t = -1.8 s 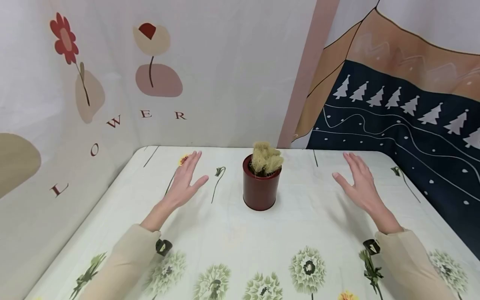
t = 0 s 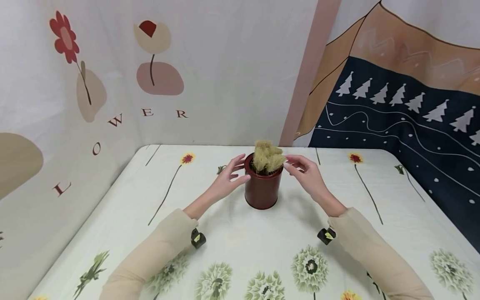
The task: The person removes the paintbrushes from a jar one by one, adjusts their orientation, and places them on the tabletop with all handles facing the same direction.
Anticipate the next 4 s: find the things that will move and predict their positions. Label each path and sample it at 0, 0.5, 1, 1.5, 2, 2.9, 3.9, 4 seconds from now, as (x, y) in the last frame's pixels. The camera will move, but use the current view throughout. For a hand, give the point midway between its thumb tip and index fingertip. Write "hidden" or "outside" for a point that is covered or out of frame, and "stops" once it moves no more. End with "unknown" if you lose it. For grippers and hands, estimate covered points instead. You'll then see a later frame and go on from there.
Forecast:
paintbrush with orange handle: (276, 163) (276, 162) (276, 162) (276, 161) (278, 157) (292, 144) (317, 158) (315, 163)
right hand: (279, 161) (277, 158) (278, 159) (278, 156) (284, 148) (305, 122) (324, 125) (322, 131)

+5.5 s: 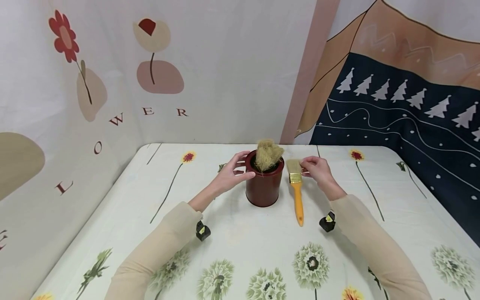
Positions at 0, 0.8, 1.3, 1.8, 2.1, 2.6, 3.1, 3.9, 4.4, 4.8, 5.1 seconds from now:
paintbrush with orange handle: hidden hidden hidden hidden hidden hidden (276, 154) (278, 155) (283, 153) (286, 149) (289, 146)
right hand: (296, 162) (290, 169) (293, 170) (288, 157) (283, 151) (276, 150) (276, 153) (280, 150) (287, 142) (292, 136) (299, 130)

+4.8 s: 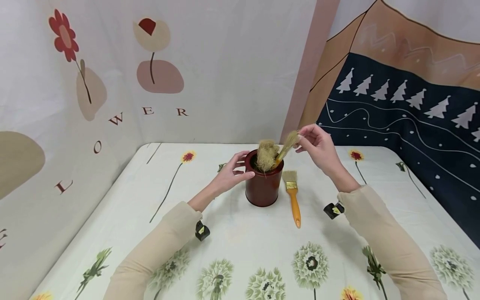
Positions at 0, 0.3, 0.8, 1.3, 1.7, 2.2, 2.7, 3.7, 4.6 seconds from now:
paintbrush with orange handle: (286, 149) (289, 146) (292, 143) (300, 137) (310, 134) (323, 143) (322, 166) (318, 190) (316, 196)
right hand: (292, 136) (298, 130) (305, 122) (318, 115) (333, 111) (338, 117) (327, 137) (313, 160) (308, 169)

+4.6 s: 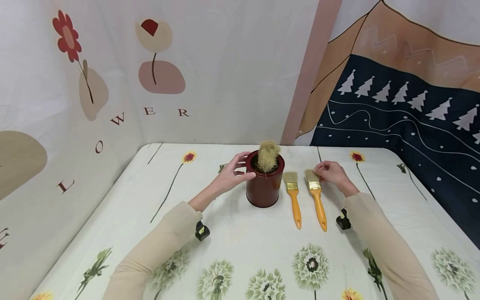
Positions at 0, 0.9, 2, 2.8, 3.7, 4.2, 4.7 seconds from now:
right hand: (309, 170) (311, 172) (286, 155) (274, 150) (274, 149) (277, 148) (281, 143)

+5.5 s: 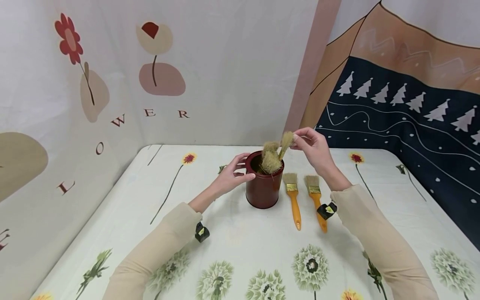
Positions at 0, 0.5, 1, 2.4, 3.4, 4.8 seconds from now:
paintbrush with orange handle: (285, 147) (288, 143) (295, 138) (335, 158) (342, 184) (333, 200)
right hand: (287, 136) (292, 129) (302, 118) (338, 129) (345, 157) (330, 175)

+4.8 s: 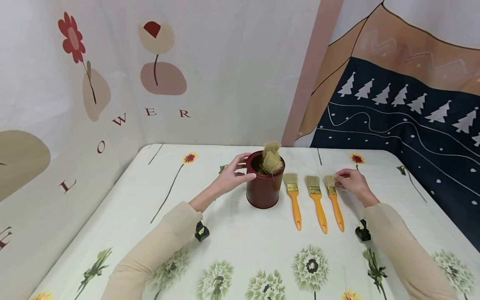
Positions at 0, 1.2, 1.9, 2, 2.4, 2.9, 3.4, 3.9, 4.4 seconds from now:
right hand: (330, 176) (313, 166) (294, 156) (292, 153) (282, 148) (276, 144) stops

